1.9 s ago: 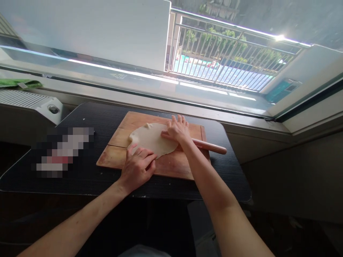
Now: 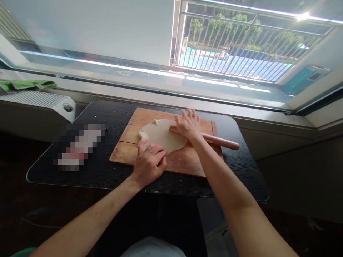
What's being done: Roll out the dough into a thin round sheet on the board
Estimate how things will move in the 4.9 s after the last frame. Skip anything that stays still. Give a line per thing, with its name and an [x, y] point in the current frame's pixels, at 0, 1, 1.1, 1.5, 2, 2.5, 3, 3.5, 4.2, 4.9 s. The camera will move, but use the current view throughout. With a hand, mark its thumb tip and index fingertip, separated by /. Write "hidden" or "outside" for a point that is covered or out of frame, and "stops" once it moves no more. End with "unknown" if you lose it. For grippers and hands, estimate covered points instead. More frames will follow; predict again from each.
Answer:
flattened pale dough: [162, 137] [159, 136] [162, 135] [163, 136] [163, 136] [163, 137] [164, 137] [161, 138] [161, 138] [155, 135]
wooden rolling pin: [204, 137] [202, 146] [205, 144] [203, 144] [201, 135] [200, 134] [200, 130] [216, 131] stops
left hand: [164, 157]/[168, 155] [165, 156]/[169, 155] [165, 156]/[169, 155] [164, 156]/[168, 154] [164, 156]/[168, 155] [164, 156]/[168, 155] [164, 154]/[167, 153] [180, 150]/[180, 140] [148, 132]/[146, 132] [170, 137]/[169, 136]
right hand: [175, 120]/[180, 114] [174, 125]/[175, 120] [174, 123]/[176, 119] [173, 123]/[174, 121] [174, 117]/[178, 114] [175, 115]/[180, 113] [184, 105]/[185, 105] [208, 127]/[208, 126] stops

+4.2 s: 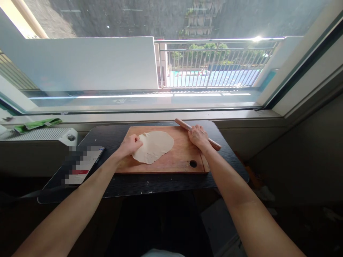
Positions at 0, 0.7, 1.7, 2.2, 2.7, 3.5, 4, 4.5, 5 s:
wooden rolling pin: [198, 134] [198, 134] [190, 148] [187, 143] [186, 138] [186, 140] [187, 138] [185, 139] [185, 146]
left hand: [141, 143]/[139, 144] [159, 144]/[159, 143] [157, 166]/[158, 158] stops
right hand: [191, 129]/[192, 129] [190, 130]/[192, 130] [165, 138]/[169, 136] [157, 139]/[158, 132] [156, 132]/[160, 127] [156, 134]/[159, 129] [158, 130]/[162, 125] [155, 130]/[159, 126] [154, 133]/[156, 128]

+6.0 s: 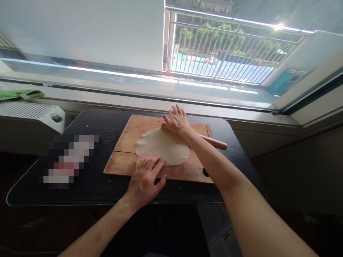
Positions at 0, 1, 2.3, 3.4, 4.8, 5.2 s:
flattened pale dough: [162, 147] [163, 148] [159, 143] [168, 149] stops
wooden rolling pin: [194, 136] [198, 134] [211, 144] [210, 144] [205, 133] [205, 133]
left hand: [164, 172]/[166, 162] [154, 146]/[152, 140] [183, 148]/[182, 149] [171, 177]/[176, 171] stops
right hand: [160, 122]/[165, 117] [174, 111]/[175, 114] [200, 141]/[198, 140] [178, 132]/[179, 126] [180, 118]/[181, 113] [179, 117]/[179, 113]

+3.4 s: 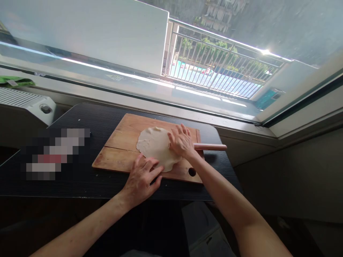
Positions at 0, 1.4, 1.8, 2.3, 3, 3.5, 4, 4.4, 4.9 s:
wooden rolling pin: [198, 146] [195, 137] [195, 137] [194, 135] [196, 150] [194, 135] [191, 144] [191, 147] [191, 143]
right hand: [169, 133]/[171, 128] [173, 121]/[175, 116] [172, 120]/[173, 116] [173, 119]/[173, 118] [165, 139]/[166, 130] [178, 124]/[178, 130] [165, 122]/[165, 122] [160, 126]/[162, 121] [161, 122]/[164, 122]

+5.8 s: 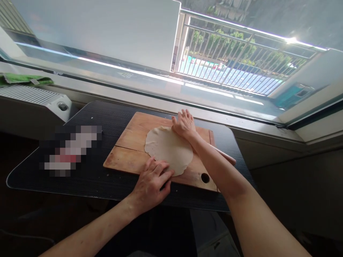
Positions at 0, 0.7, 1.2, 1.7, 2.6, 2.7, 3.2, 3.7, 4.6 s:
wooden rolling pin: [203, 145] [190, 148] [195, 144] [192, 147] [198, 137] [194, 138] [196, 138] [195, 142] hidden
left hand: [167, 179]/[174, 174] [167, 179]/[174, 174] [167, 179]/[174, 174] [167, 179]/[174, 174] [154, 135]/[149, 135] [154, 135]/[152, 135] [157, 127]/[155, 127] [150, 141]/[146, 139] [151, 142]/[147, 139]
right hand: [170, 121]/[175, 116] [165, 124]/[171, 116] [168, 121]/[176, 114] [172, 120]/[179, 115] [182, 132]/[183, 129] [177, 132]/[177, 130] [176, 129]/[180, 125] [163, 124]/[166, 124] [160, 121]/[163, 122]

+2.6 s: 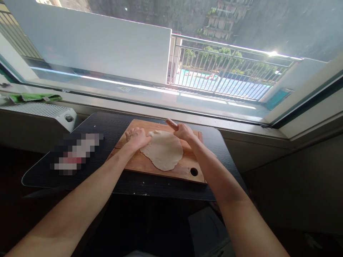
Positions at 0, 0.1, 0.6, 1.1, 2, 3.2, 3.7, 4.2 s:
wooden rolling pin: [189, 137] [185, 138] [187, 138] [186, 141] hidden hidden [182, 139] hidden
left hand: [149, 137]/[145, 138] [150, 137]/[148, 138] [152, 131]/[151, 131] [146, 143]/[143, 140] stops
right hand: [175, 134]/[176, 131] [170, 133]/[171, 132] [169, 131]/[173, 128] [157, 127]/[161, 128] [154, 125]/[157, 126] [158, 126]/[159, 126] [160, 124]/[164, 121] unknown

